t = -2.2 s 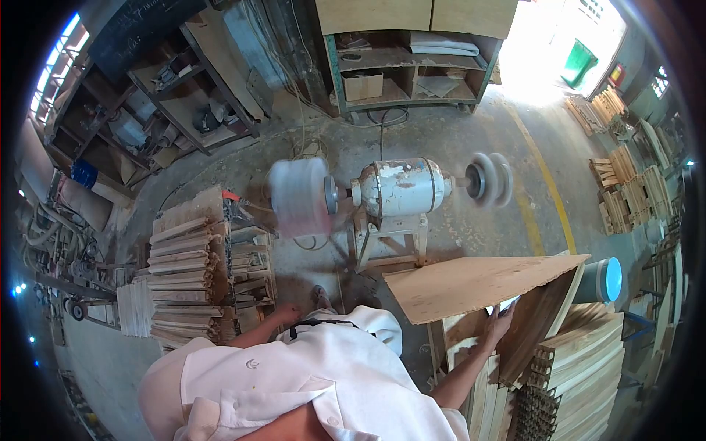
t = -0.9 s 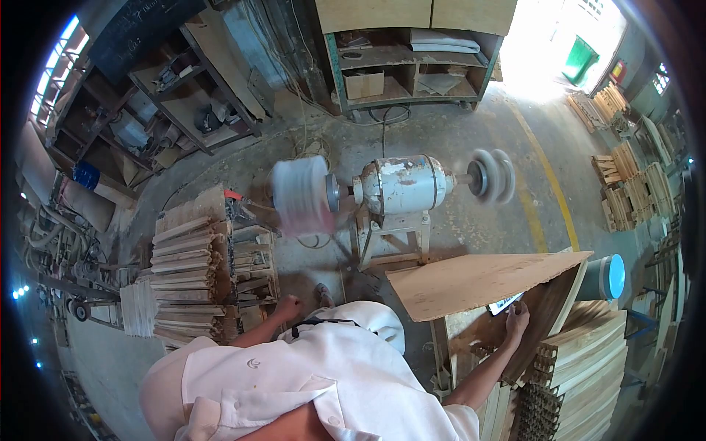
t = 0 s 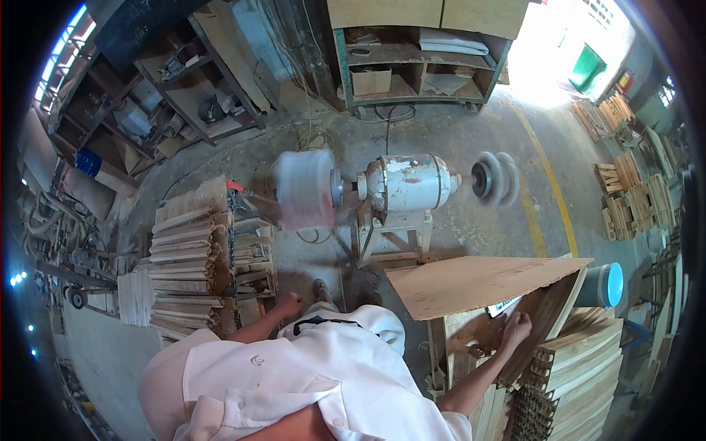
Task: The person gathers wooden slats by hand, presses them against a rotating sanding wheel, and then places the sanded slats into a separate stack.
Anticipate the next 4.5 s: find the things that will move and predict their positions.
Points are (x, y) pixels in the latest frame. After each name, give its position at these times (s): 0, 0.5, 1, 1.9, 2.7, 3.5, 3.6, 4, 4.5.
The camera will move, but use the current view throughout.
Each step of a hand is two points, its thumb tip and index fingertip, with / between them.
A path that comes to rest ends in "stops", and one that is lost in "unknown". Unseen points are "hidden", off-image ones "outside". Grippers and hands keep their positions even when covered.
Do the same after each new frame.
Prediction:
bundle of curved wooden slats: hidden hidden (173, 378) (173, 379) (180, 404) (183, 413) (184, 416) stops
left hand: (305, 304)/(301, 305) (305, 307)/(304, 310) (204, 340)/(209, 336) (207, 372)/(210, 384) (205, 395)/(216, 389) (212, 405)/(218, 398) stops
right hand: (520, 310)/(516, 316) outside/(208, 412) (162, 289)/(162, 280) (219, 358)/(216, 349) (201, 391)/(205, 391) (187, 393)/(193, 391) (187, 394)/(193, 391) (199, 399)/(202, 389) (211, 380)/(203, 368)

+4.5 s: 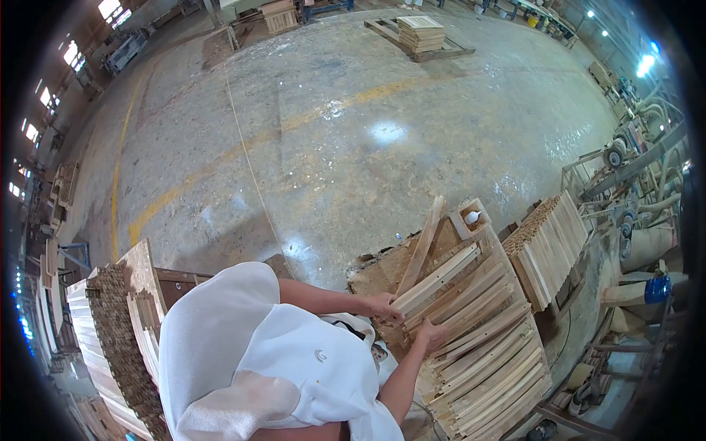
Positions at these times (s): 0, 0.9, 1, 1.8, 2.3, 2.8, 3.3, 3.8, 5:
bundle of curved wooden slats: (438, 280) (444, 282) (443, 281) (442, 283) (444, 284) (452, 289) (508, 282) (494, 300) outside
left hand: (405, 318)/(403, 311) (409, 319)/(406, 316) (409, 319)/(407, 316) (412, 320)/(408, 316) (415, 320)/(413, 317) (429, 289)/(434, 313) (511, 275)/(514, 261) (480, 305)/(497, 277) outside
right hand: (426, 320)/(440, 328) (416, 316)/(427, 313) (420, 321)/(429, 320) (440, 345)/(437, 341) (427, 320)/(427, 323) (398, 327)/(436, 330) (399, 357)/(429, 357) (349, 399)/(353, 398) outside

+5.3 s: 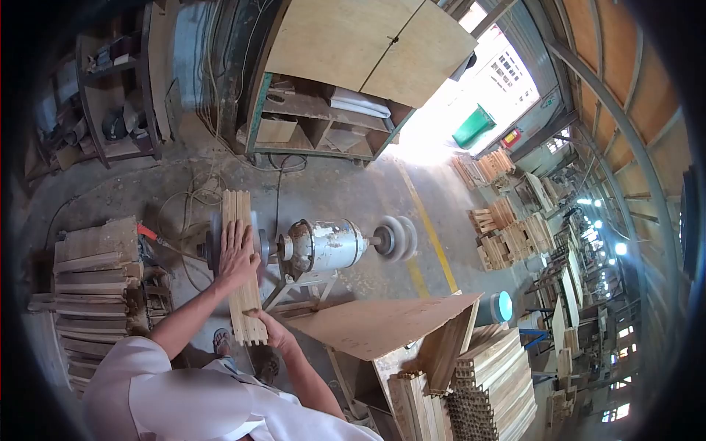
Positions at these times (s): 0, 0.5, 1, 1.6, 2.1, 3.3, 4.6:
bundle of curved wooden slats: (242, 268) (233, 253) (249, 301) (237, 266) (235, 285) (234, 244) (240, 267)
left hand: (254, 258)/(248, 228) (245, 243)/(238, 216) (255, 273)/(244, 245) (261, 234)/(244, 210) (259, 257)/(240, 228) (259, 209)/(245, 188) (258, 278)/(264, 247)
right hand: (250, 316)/(236, 320) (238, 300)/(229, 304) (262, 353)/(253, 352) (254, 300)/(228, 306) (251, 327)/(239, 328) (248, 274)/(225, 276) (246, 315)/(236, 317)

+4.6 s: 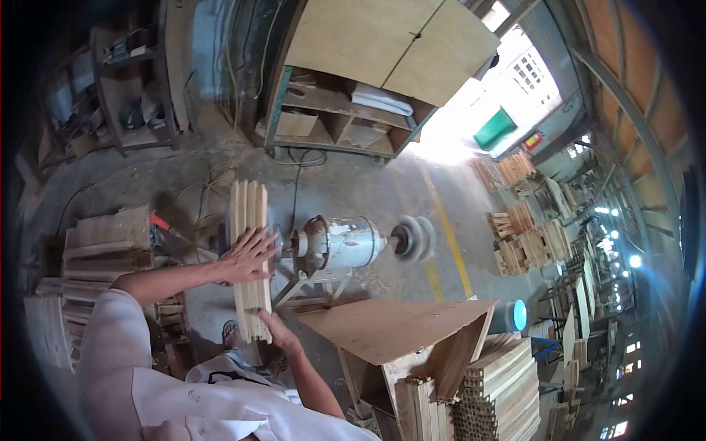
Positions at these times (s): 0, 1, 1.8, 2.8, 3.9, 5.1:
bundle of curved wooden slats: (252, 262) (272, 273) (254, 287) (249, 268) (252, 263) (255, 296)
left hand: (270, 274)/(277, 243) (286, 282)/(265, 269) (268, 267)/(257, 236) (275, 223)/(255, 200) (270, 234)/(256, 208) (282, 274)/(260, 244)
right hand: (255, 311)/(246, 312) (262, 349)/(273, 328) (266, 341)/(253, 341) (269, 315)/(245, 316) (261, 307)/(250, 306) (274, 340)/(255, 339)

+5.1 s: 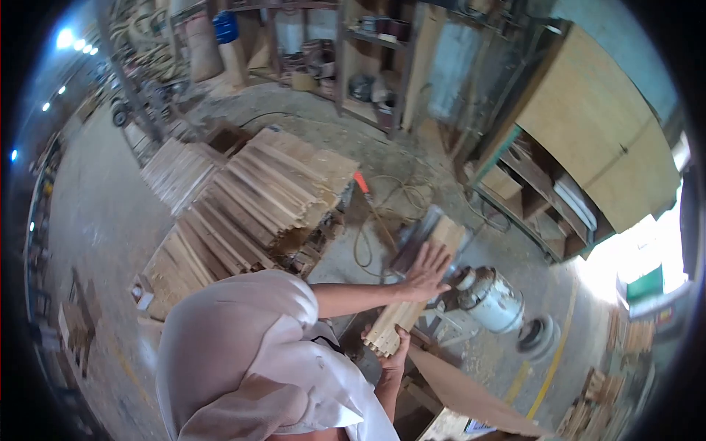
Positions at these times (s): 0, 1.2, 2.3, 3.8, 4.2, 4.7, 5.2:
bundle of curved wooden slats: (415, 287) (395, 271) (364, 247) (379, 250) stops
left hand: (447, 287)/(449, 253) (396, 276)/(399, 259) (365, 261)/(366, 234) (378, 265)/(380, 239) stops
right hand: (400, 329)/(382, 318) (460, 420)/(471, 429) (470, 423)/(472, 433) (467, 419)/(476, 422) (471, 419)/(481, 426) (475, 419)/(487, 426) (479, 422)/(488, 429)

